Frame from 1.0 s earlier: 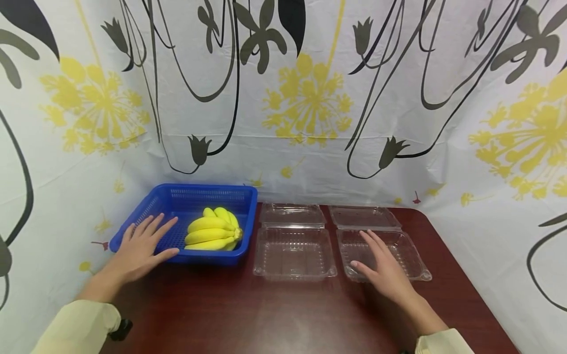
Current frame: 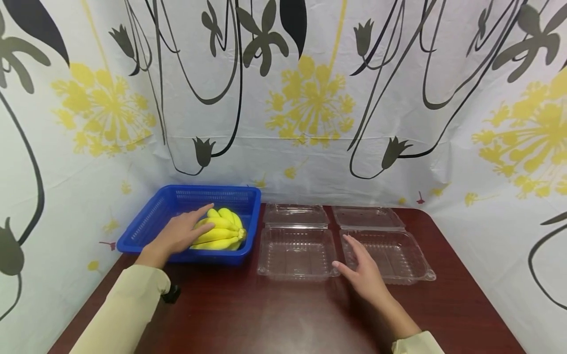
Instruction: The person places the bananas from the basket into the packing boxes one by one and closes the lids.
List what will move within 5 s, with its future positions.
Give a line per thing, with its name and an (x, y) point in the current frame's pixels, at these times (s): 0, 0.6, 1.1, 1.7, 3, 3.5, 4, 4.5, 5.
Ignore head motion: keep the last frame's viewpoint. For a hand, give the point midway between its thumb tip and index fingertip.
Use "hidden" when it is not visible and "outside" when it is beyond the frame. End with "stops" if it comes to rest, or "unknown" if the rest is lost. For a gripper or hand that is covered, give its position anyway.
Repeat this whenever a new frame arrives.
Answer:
bunch of yellow bananas: (229, 216) (229, 216) (229, 216) (229, 216) (233, 207) (235, 203) (229, 228) (230, 223) (229, 223)
left hand: (218, 214) (229, 212) (229, 214) (231, 212) (237, 206) (236, 200) (241, 211) (242, 222) (246, 231)
right hand: (343, 249) (333, 252) (324, 256) (324, 261) stops

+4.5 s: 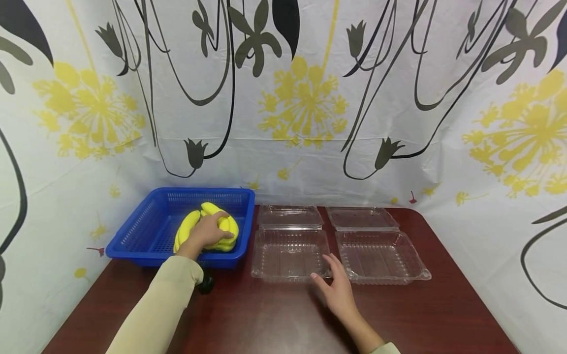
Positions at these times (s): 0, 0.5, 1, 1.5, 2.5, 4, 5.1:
bunch of yellow bananas: (223, 226) (222, 225) (222, 222) (228, 216) (262, 212) (299, 249) (298, 253)
left hand: (235, 224) (240, 233) (235, 225) (231, 215) (260, 214) (296, 250) (290, 247)

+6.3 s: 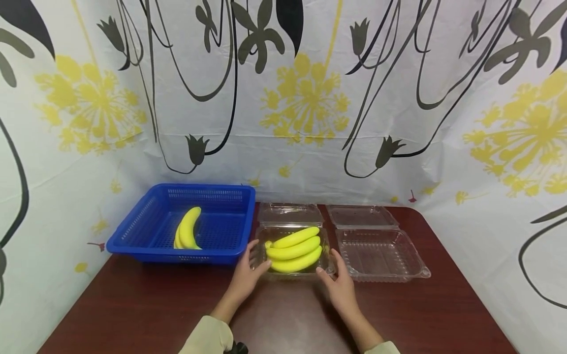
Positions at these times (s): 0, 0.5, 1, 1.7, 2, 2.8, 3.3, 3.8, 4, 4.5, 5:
right hand: (330, 257) (334, 244) (335, 224) (329, 210) (330, 211) (335, 212) (337, 216) (340, 224) (337, 231) (327, 245) (330, 248)

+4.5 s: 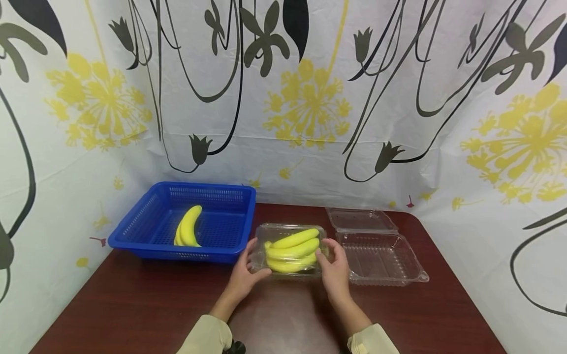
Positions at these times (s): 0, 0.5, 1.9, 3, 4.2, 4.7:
bunch of yellow bananas: (293, 252) (293, 252) (294, 248) (293, 249) (290, 228) (291, 227)
clear plastic clamshell box: (291, 250) (292, 251) (292, 249) (291, 249) (289, 228) (291, 226)
left hand: (268, 253) (266, 254) (264, 253) (264, 252) (265, 238) (270, 241)
right hand: (326, 246) (329, 249) (334, 257) (334, 254) (327, 243) (326, 239)

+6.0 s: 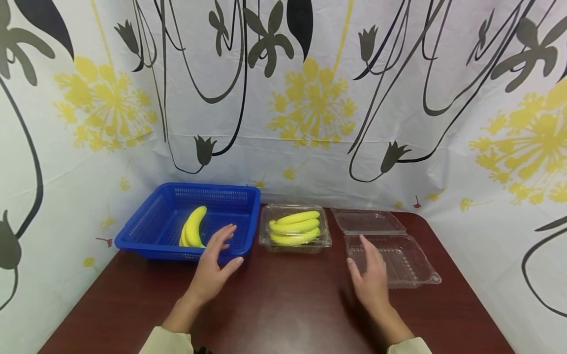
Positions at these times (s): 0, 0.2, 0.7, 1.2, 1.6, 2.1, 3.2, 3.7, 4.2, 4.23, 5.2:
bunch of yellow bananas: (192, 228) (192, 228) (192, 228) (192, 228) (192, 228) (195, 225) (196, 223) (199, 215) (205, 203) (206, 202) (244, 200)
clear plastic clamshell box: (387, 253) (387, 253) (387, 253) (387, 253) (387, 253) (387, 253) (375, 252) stops
left hand: (244, 242) (236, 235) (222, 223) (212, 214) (209, 216) (208, 220) (204, 220) (199, 212) (206, 202) (207, 202) (245, 204)
right hand: (361, 247) (375, 246) (406, 241) (425, 248) (428, 251) (428, 259) (419, 261) stops

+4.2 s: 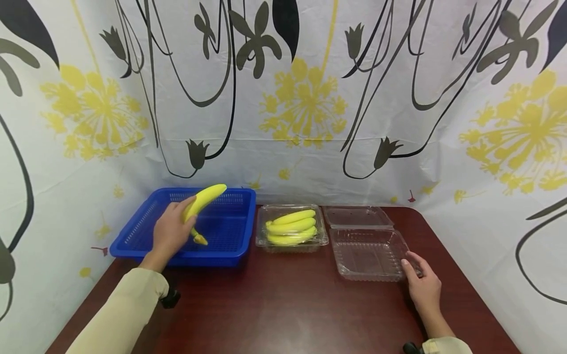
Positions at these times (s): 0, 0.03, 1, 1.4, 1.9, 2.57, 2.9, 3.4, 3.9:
bunch of yellow bananas: (198, 206) (199, 206) (237, 202) (256, 200) (264, 194) (283, 195) (296, 207) (323, 217) (340, 218)
left hand: (200, 206) (201, 206) (239, 206) (255, 207) (262, 204) (280, 205) (295, 210) (319, 219) (333, 221)

